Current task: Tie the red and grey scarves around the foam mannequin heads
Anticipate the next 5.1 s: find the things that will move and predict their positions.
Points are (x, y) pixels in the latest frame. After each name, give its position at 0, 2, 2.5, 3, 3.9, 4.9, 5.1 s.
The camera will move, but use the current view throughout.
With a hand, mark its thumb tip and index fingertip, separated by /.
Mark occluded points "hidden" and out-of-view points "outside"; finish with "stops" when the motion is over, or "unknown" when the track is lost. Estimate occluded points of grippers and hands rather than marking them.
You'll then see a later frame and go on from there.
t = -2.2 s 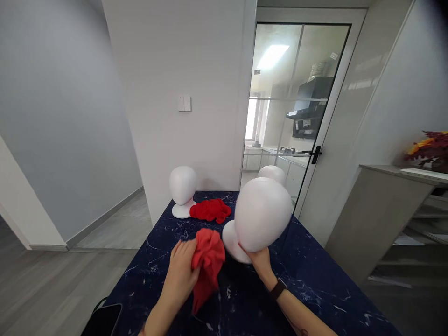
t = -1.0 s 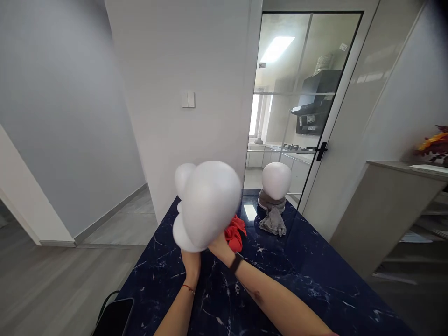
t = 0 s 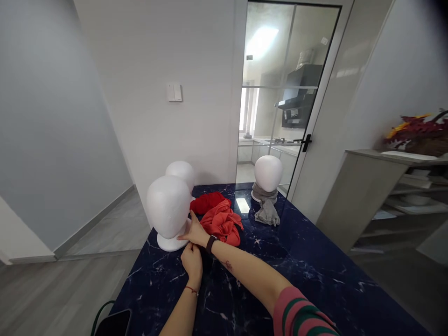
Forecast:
white foam mannequin head: (268, 175) (264, 184) (272, 236) (239, 243) stops
grey scarf: (266, 206) (274, 218) (265, 333) (252, 332) (249, 334) outside outside
left hand: (194, 244)/(199, 246) (212, 243)/(216, 237) (243, 274)/(228, 244) (232, 286)/(220, 260) (233, 301)/(227, 297) (236, 292)/(238, 300) (234, 289)/(235, 294)
right hand: (180, 241)/(190, 211) (289, 183)/(284, 186) unknown

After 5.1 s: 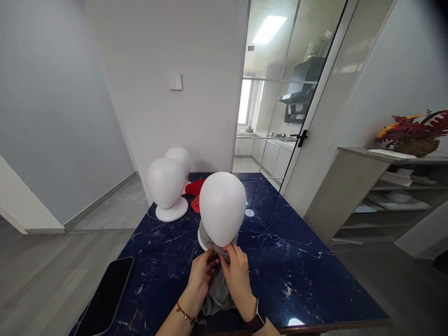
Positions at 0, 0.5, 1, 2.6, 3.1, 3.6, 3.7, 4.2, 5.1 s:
grey scarf: (218, 280) (221, 271) (225, 258) (263, 252) (223, 161) (271, 285) (282, 282) (266, 258) (195, 287)
left hand: (214, 246)/(215, 250) (203, 245)/(201, 246) (189, 229)/(181, 222) (214, 245)/(199, 221) (214, 246)/(197, 221) (212, 245)/(198, 225) stops
right hand: (225, 255)/(220, 249) (236, 244)/(235, 248) (257, 211)/(257, 212) (266, 270)/(265, 246) (230, 162)/(225, 160) (271, 267)/(274, 281) (289, 251)/(287, 251) (261, 238)/(254, 235) (219, 285)/(207, 278)

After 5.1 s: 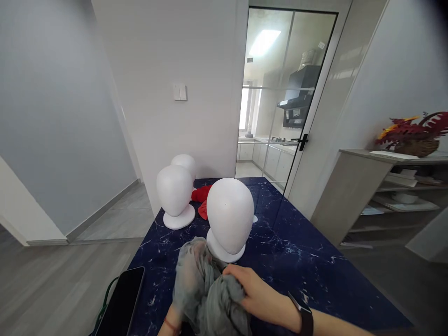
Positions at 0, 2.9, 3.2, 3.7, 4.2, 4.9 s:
white foam mannequin head: (230, 217) (201, 222) (164, 230) (159, 234) stops
grey scarf: (211, 294) (228, 243) stops
right hand: (236, 292)/(223, 284) (196, 261)/(200, 239) (163, 268)/(178, 235) (164, 269)/(178, 235) (193, 268)/(201, 235) (281, 300)/(282, 284)

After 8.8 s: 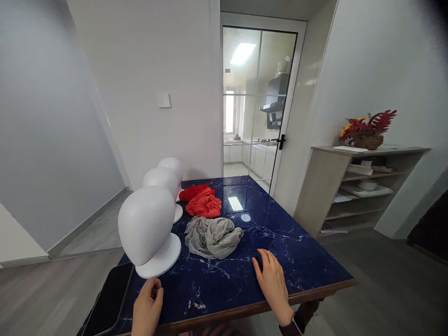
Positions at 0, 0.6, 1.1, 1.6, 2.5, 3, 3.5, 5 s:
grey scarf: (213, 237) (213, 237) (213, 237) (213, 237) (213, 237) (209, 238) (211, 237) (250, 224)
left hand: (162, 288)/(160, 291) (143, 289)/(142, 287) (129, 278)/(103, 276) (128, 277)/(98, 277) (129, 278)/(103, 272) unknown
right hand: (254, 259)/(258, 251) (253, 264)/(257, 254) (253, 261)/(256, 252) (252, 262)/(255, 251) (226, 236)/(226, 224) (212, 244)/(213, 228) (211, 247)/(213, 229) (269, 207)/(271, 196)

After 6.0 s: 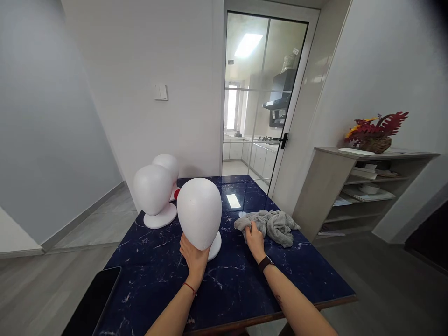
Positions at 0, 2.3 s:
grey scarf: (269, 226) (234, 271)
left hand: (208, 239)/(186, 230) (183, 303)/(186, 287)
right hand: (248, 226)/(246, 225) (251, 243)/(243, 242)

